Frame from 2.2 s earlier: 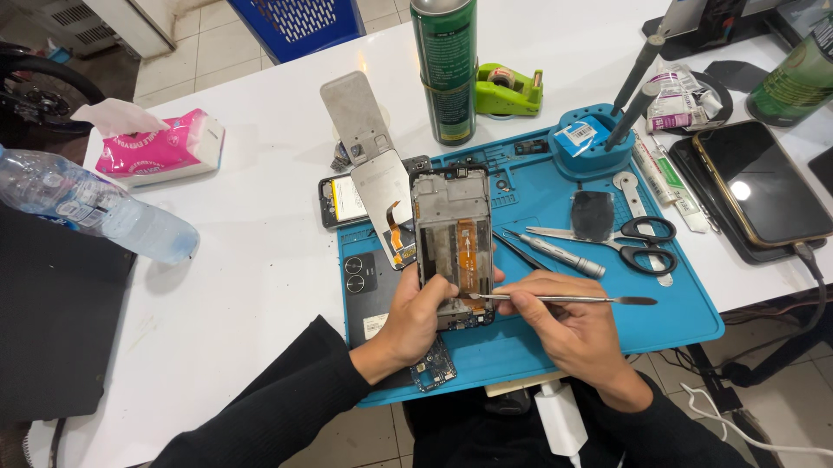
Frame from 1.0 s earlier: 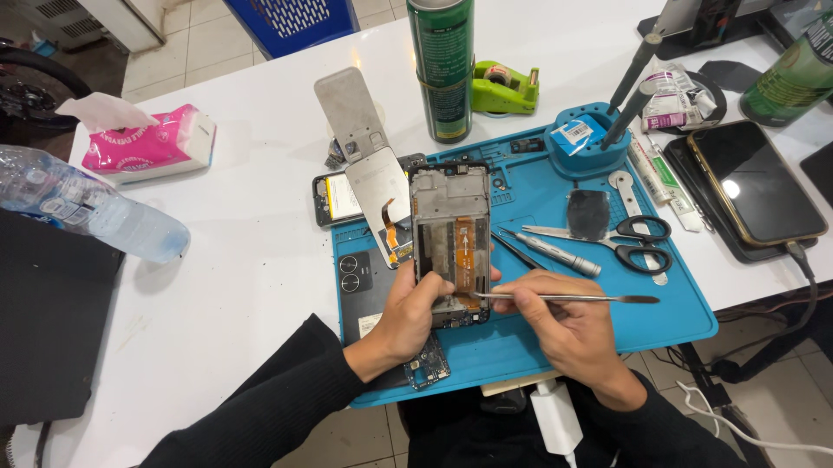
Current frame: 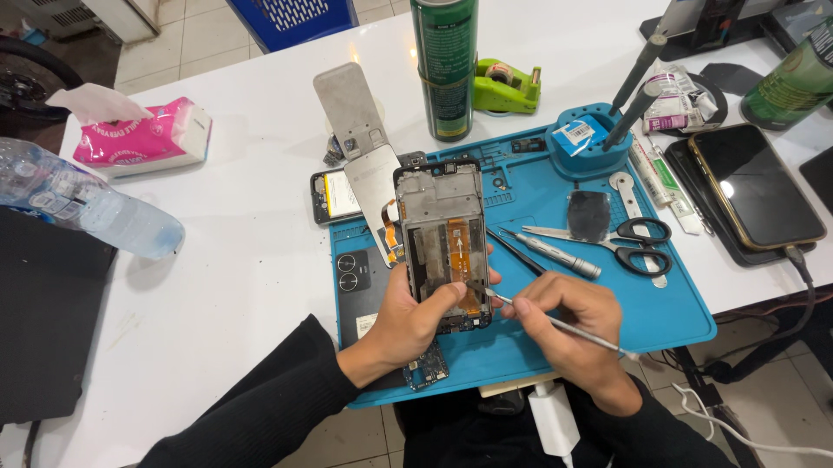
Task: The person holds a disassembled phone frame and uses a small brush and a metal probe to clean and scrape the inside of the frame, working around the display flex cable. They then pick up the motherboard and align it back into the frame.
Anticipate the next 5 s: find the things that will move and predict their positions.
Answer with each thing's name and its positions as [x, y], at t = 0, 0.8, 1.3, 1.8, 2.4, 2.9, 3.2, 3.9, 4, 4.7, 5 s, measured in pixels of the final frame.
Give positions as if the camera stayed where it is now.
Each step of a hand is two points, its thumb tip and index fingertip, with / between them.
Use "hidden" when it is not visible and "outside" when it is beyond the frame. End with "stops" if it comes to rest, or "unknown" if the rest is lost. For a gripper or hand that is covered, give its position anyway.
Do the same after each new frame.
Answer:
phone frame with orange flex cable: [442, 244] [430, 236] [431, 235] [429, 234] [426, 233] [426, 234] [433, 240] [436, 241] stops
metal spatula probe: [560, 325] [563, 338] [554, 342] [553, 352] [525, 357] [527, 358] [524, 355] [526, 354] [524, 354] [531, 353] [529, 347]
left hand: [459, 286]/[482, 249] [446, 272]/[467, 237] [450, 270]/[471, 237] [450, 266]/[471, 235] [453, 264]/[471, 235] [453, 265]/[472, 236] [456, 273]/[475, 240] [458, 274]/[476, 243] stops
right hand: [518, 302]/[526, 318] [512, 308]/[509, 325] [505, 305]/[506, 325] [510, 311]/[513, 332] [486, 318]/[499, 327] [489, 317]/[502, 324] [487, 315]/[500, 320] [490, 315]/[499, 315] [490, 315]/[498, 316] [499, 309]/[500, 307] [499, 309]/[501, 303]

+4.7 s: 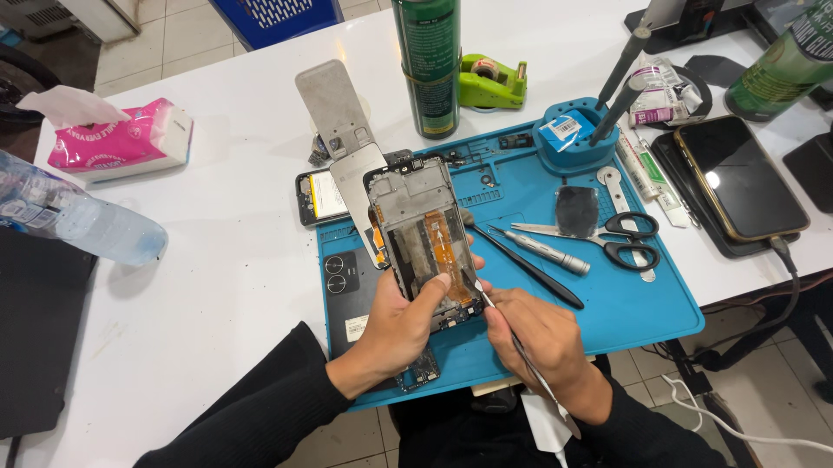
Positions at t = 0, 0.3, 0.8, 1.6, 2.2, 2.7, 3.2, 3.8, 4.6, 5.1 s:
right hand: [488, 307]/[490, 306] [488, 307]/[490, 301] [484, 312]/[490, 313] [487, 309]/[491, 312] [491, 305]/[492, 306] [491, 308]/[488, 298] [495, 309]/[492, 308] [492, 307]/[489, 305] [490, 313]/[494, 321] [488, 319]/[494, 325]

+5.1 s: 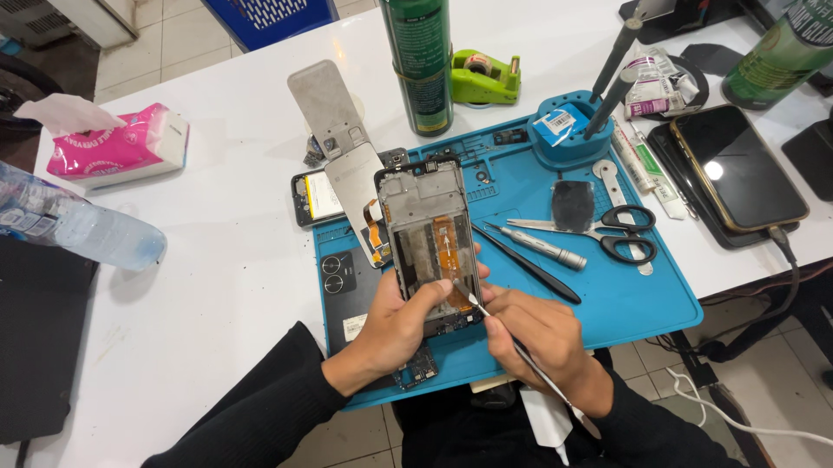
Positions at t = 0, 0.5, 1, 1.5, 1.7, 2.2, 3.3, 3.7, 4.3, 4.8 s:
phone frame with orange flex cable: [428, 246] [438, 247] [447, 253] [457, 257] [456, 254] [465, 261] [472, 264] stops
metal spatula probe: [525, 355] [515, 349] [514, 348] [508, 345] [513, 342] [514, 337] stops
left hand: [445, 283]/[471, 250] [424, 268]/[472, 255] [434, 262]/[478, 268] [447, 294]/[456, 301] [445, 281]/[462, 273] [453, 278]/[472, 279] [451, 271]/[471, 274] [454, 274]/[472, 281] stops
right hand: [484, 316]/[490, 321] [471, 326]/[480, 322] [470, 317]/[476, 308] [469, 313]/[477, 308] [473, 313]/[479, 312] [478, 305]/[486, 305] [480, 304]/[486, 308] [481, 307]/[488, 312] [482, 298]/[490, 305] [484, 298]/[490, 305]

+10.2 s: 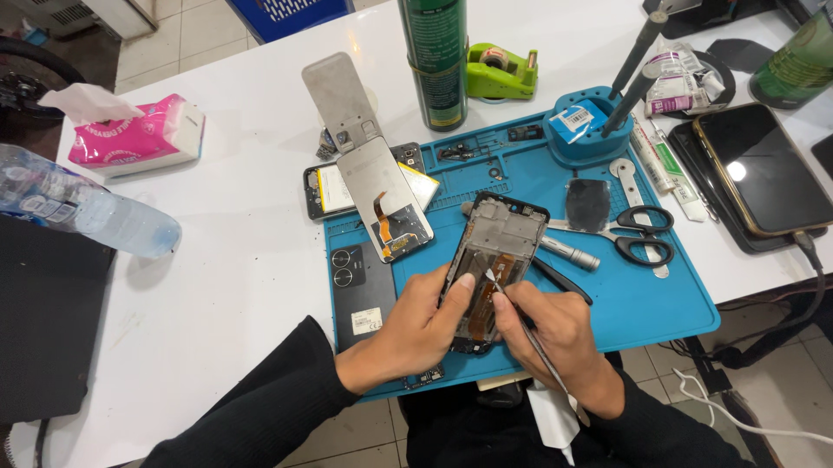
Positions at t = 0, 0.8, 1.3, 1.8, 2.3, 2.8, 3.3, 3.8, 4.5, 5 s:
phone frame with orange flex cable: [491, 269] [492, 272] [493, 274] [481, 263] [493, 273] [485, 269] [411, 217] [404, 211] [412, 217] [443, 241]
metal spatula probe: [531, 338] [538, 341] [534, 335] [548, 340] [545, 335] [551, 335] [555, 334] [528, 344] [543, 355] [537, 329]
left hand: [470, 280]/[478, 294] [472, 281]/[480, 295] [474, 283]/[487, 294] [463, 272]/[484, 283] [474, 286]/[491, 292] [466, 279]/[490, 286] [394, 218]/[437, 217] [387, 213]/[429, 212] [396, 220]/[436, 216] [428, 246]/[460, 247]
right hand: [493, 298]/[497, 308] [500, 302]/[502, 312] [496, 299]/[496, 305] [508, 300]/[498, 301] [502, 300]/[497, 296] [513, 301]/[501, 295] [520, 305]/[511, 272] [494, 318]/[477, 289] [500, 332]/[492, 301] [489, 293]/[488, 287]

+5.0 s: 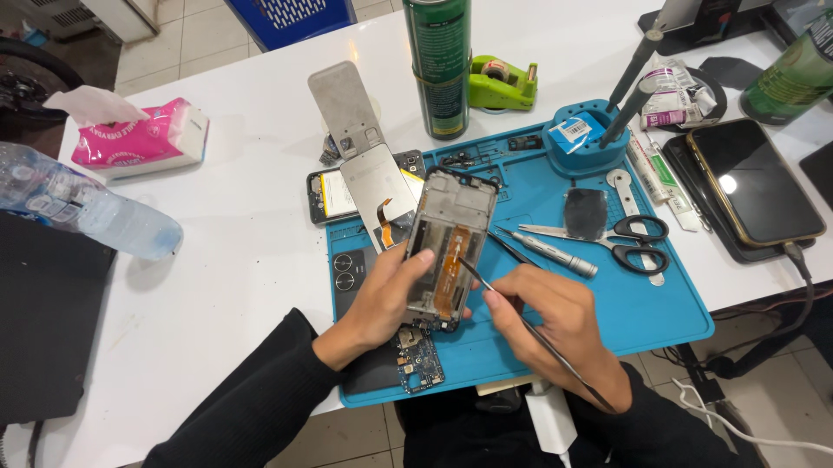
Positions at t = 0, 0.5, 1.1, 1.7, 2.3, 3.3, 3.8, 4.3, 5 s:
phone frame with orange flex cable: [445, 247] [468, 265] [470, 263] [474, 269] [477, 272] [483, 281] [485, 279] [488, 280] [492, 283]
metal spatula probe: [536, 334] [532, 324] [536, 321] [541, 320] [539, 319] [554, 321] [549, 323] [558, 328] [558, 329]
left hand: [431, 252]/[461, 253] [447, 269]/[452, 254] [435, 258]/[449, 254] [439, 263]/[453, 258] [458, 273]/[461, 265] [457, 273]/[466, 276] stops
right hand: [490, 298]/[489, 293] [482, 285]/[482, 287] [485, 280]/[491, 290] [489, 281]/[486, 276] [489, 283]/[484, 278] [504, 280]/[497, 285] [495, 281]/[497, 289] [498, 283]/[496, 287] [501, 281]/[505, 295]

